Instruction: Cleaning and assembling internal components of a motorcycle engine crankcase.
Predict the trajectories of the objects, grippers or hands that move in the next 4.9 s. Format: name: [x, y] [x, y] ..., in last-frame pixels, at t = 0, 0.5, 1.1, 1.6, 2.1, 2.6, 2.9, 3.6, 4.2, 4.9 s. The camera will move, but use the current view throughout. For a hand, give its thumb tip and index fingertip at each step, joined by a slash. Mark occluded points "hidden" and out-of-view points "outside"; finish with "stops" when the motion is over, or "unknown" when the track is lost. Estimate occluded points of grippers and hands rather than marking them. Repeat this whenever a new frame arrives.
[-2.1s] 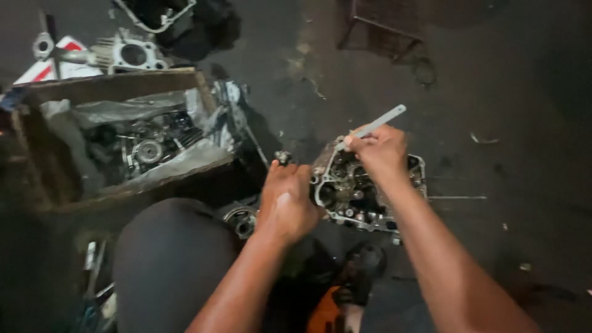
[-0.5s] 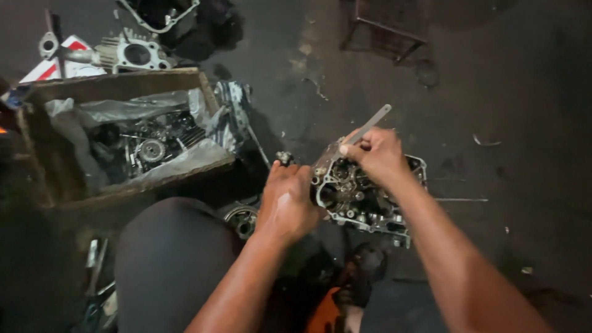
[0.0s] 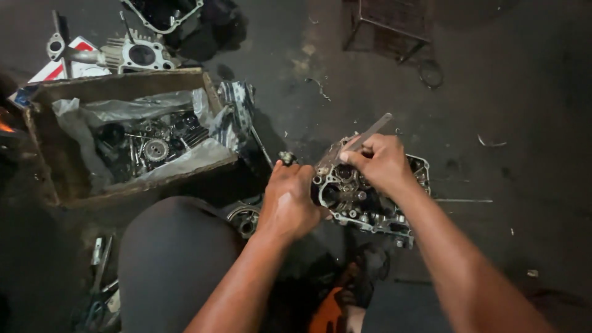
flat steel hacksaw blade: [364, 137] [379, 135] [423, 139] [439, 121] [403, 150] [470, 152] [486, 197] [529, 212] [377, 132] [373, 136]
open engine crankcase with long studs: [371, 192] [372, 190] [373, 188] [363, 185] [366, 184] [367, 182] [369, 180] [373, 179] [370, 184] [369, 183]
left hand: [326, 212]/[313, 183] [328, 210]/[315, 177] [309, 179]/[308, 170] [305, 184]/[295, 166] [298, 182]/[300, 165] [299, 177]/[305, 164] [301, 177]/[305, 161] [304, 176]/[308, 163] [299, 178]/[312, 172] [300, 180]/[305, 166]
right hand: [343, 156]/[344, 150] [354, 152]/[354, 147] [398, 150]/[397, 144] [413, 126]/[413, 118] [387, 150]/[383, 142] [452, 155]/[452, 145] [481, 200]/[477, 192] [516, 202]/[515, 189] [375, 130]/[369, 125] [377, 129]/[371, 130]

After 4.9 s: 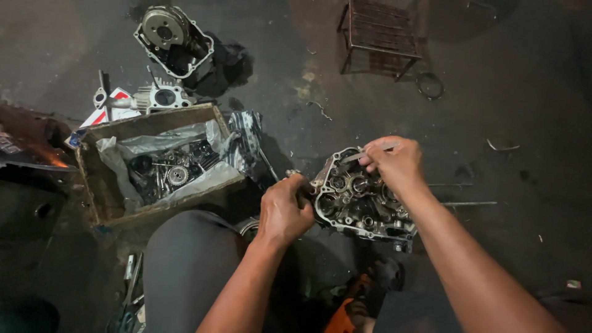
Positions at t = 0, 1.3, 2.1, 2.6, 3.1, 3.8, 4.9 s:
flat steel hacksaw blade: [368, 153] [368, 147] [428, 136] [456, 274] [421, 271] [402, 271] [416, 263]
right hand: [370, 146]/[366, 148] [375, 142]/[366, 144] [417, 134]/[414, 120] [439, 272]/[436, 256] [427, 279]/[424, 272] [405, 278]/[400, 274] [414, 254]/[401, 262]

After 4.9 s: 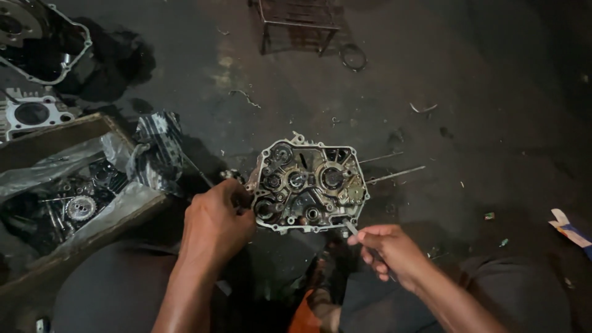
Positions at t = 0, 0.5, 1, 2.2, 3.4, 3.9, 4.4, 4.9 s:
flat steel hacksaw blade: [365, 244] [355, 246] [355, 237] [398, 222] [413, 194] [424, 221] [425, 191] [365, 220]
left hand: [246, 211]/[243, 196] [244, 211]/[243, 198] [245, 212]/[244, 199] [246, 212]/[247, 194] [235, 214]/[238, 205] [243, 202]/[238, 188] [245, 197]/[239, 186] [244, 202]/[237, 187]
right hand: [362, 236]/[352, 246] [348, 239]/[346, 251] [349, 237]/[347, 216] [398, 218]/[397, 209] [400, 188]/[399, 174] [415, 221]/[409, 217] [427, 193]/[424, 189] [358, 224]/[355, 217]

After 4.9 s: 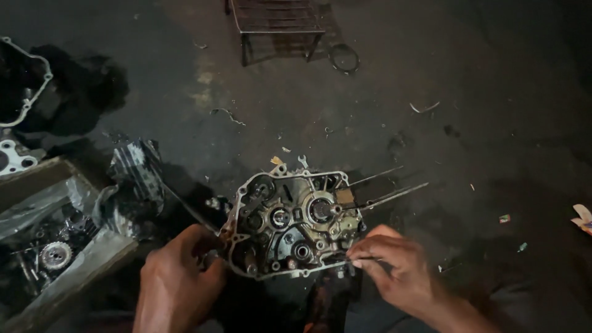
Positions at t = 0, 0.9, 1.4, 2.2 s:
left hand: [220, 255]/[212, 235] [213, 265]/[211, 251] [209, 270]/[211, 255] [215, 261]/[209, 241]
right hand: [354, 262]/[351, 255] [347, 267]/[338, 263] [354, 268]/[348, 261] [359, 264]/[352, 258]

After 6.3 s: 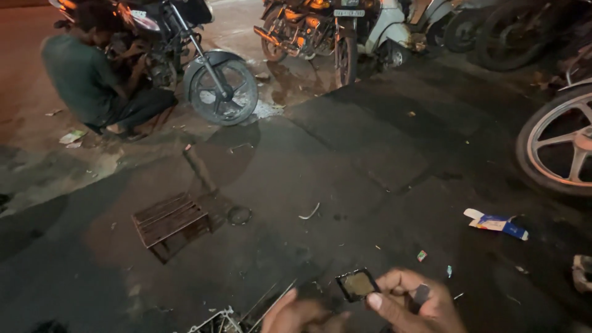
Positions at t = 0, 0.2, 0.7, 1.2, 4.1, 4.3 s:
flat steel hacksaw blade: [418, 300] [423, 307] [419, 312] [420, 321] outside outside
small square mesh oil strainer: [357, 285] [358, 289] [351, 295] [364, 293] [363, 326] outside
left hand: [339, 311]/[322, 314] [358, 327]/[343, 306] [346, 320]/[339, 311] outside outside outside
right hand: [375, 299]/[375, 296] [378, 305]/[377, 299] [372, 312]/[375, 306] [380, 307]/[379, 314] outside outside

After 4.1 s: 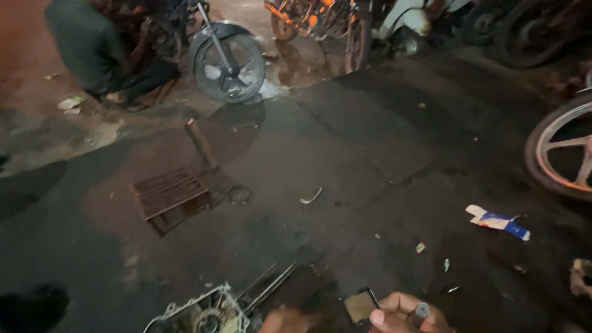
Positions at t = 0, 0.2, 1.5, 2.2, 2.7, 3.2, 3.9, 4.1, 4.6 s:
flat steel hacksaw blade: [418, 317] [411, 325] outside outside outside outside outside outside outside
small square mesh oil strainer: [361, 306] [354, 314] outside outside outside outside outside outside outside
left hand: [324, 328]/[329, 317] [328, 320]/[327, 308] [276, 332]/outside outside outside outside [258, 300]/[241, 282] [303, 309]/[291, 281] outside
right hand: [380, 317]/[381, 314] [371, 323]/[372, 325] outside outside outside outside outside outside outside

